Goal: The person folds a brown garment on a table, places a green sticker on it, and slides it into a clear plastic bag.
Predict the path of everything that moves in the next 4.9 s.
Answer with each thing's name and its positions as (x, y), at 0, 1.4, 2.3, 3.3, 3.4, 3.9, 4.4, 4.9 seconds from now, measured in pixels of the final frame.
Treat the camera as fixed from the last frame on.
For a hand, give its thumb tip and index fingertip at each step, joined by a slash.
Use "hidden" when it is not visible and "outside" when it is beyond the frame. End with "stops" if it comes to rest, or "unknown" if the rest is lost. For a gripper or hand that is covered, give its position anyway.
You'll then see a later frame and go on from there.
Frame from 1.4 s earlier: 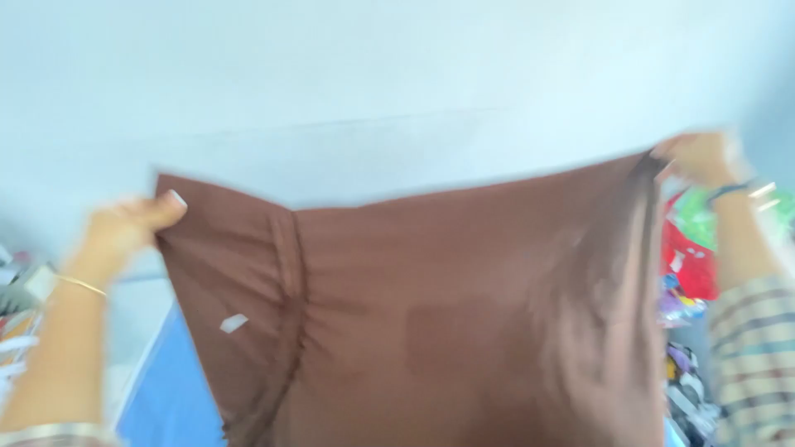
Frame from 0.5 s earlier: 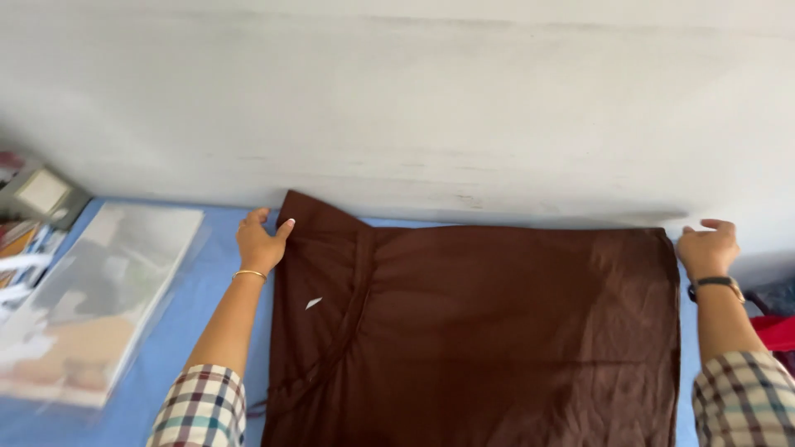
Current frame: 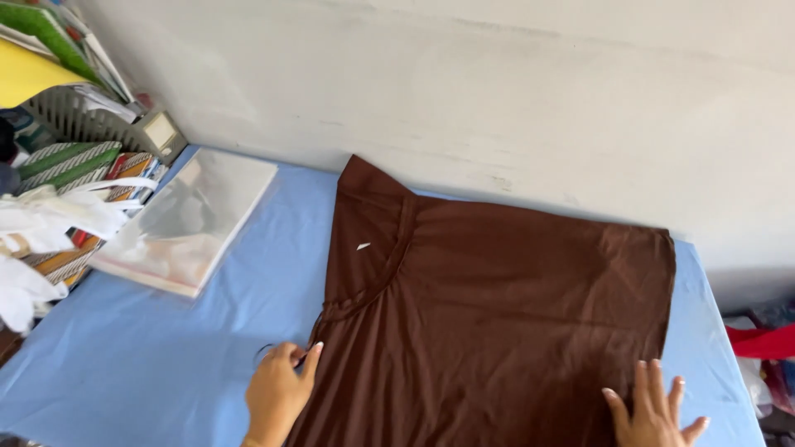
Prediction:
brown garment: (484, 329) (472, 350) (465, 334) (459, 333) (460, 337) (470, 366) stops
left hand: (314, 342)/(299, 359) (327, 298)/(308, 299) (333, 309)/(314, 277) (271, 347)/(262, 333) (257, 351)/(253, 342) (366, 321)/(368, 317) (390, 316)/(392, 300) (290, 296)/(321, 283)
right hand: (608, 384)/(642, 356) (581, 443)/(614, 407) (465, 331)/(466, 316) (569, 419)/(563, 421) unknown

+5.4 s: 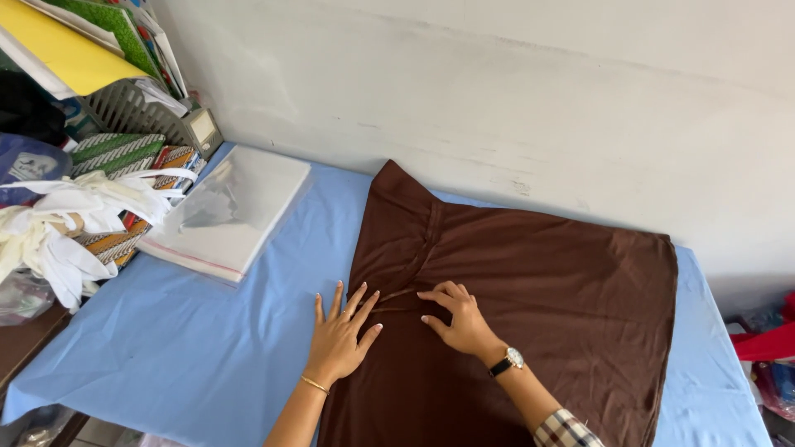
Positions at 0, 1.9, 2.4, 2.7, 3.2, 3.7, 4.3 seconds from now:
brown garment: (503, 335) (498, 380) (498, 380) (488, 371) (498, 343) (502, 308) (505, 318)
right hand: (424, 317)/(420, 296) outside outside outside (558, 388)/(548, 392) (530, 326)/(530, 335) (548, 361)/(565, 355)

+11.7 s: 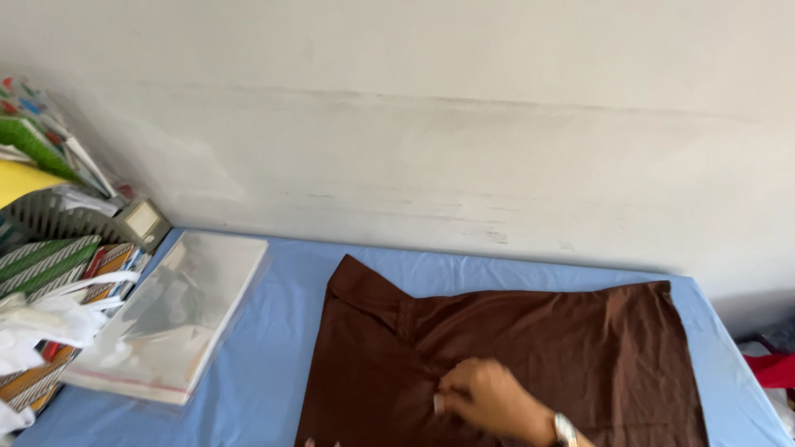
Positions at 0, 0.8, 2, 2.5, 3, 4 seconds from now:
left hand: (348, 427)/(342, 410) (338, 324)/(336, 310) (350, 319)/(351, 296) (360, 326)/(349, 298) (343, 323)/(330, 313) (328, 325)/(314, 310)
right hand: (434, 398)/(430, 369) (371, 304)/(375, 290) (369, 314)/(362, 301) (527, 326)/(535, 293) (643, 301)/(654, 298) (604, 278)/(605, 283)

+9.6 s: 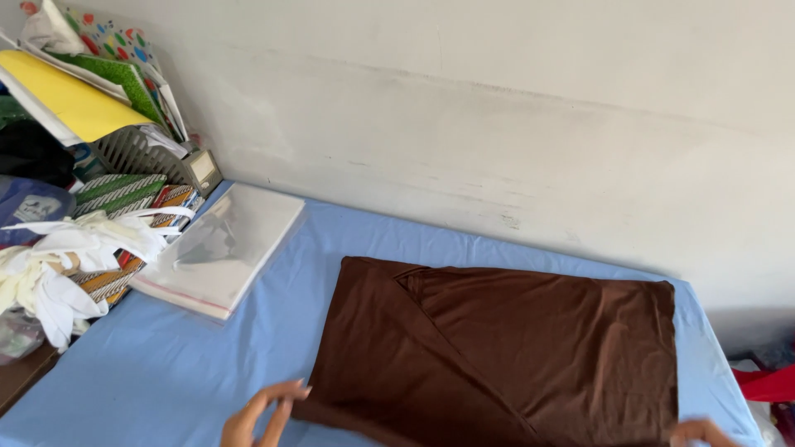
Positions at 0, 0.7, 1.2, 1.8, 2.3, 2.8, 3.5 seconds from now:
brown garment: (497, 360) (491, 332) (477, 338) (483, 336) (493, 331) (471, 332) (500, 328)
left hand: (287, 403)/(304, 392) (334, 273)/(333, 276) (312, 311)/(313, 326) (314, 367)/(311, 355) (328, 349)/(318, 359) (326, 289)/(310, 296) (339, 268)/(334, 266)
right hand: (694, 398)/(688, 398) (579, 284)/(578, 286) (596, 308)/(606, 295) (635, 376)/(643, 381) (642, 373)/(649, 384) (613, 313)/(622, 319) (580, 294)/(589, 294)

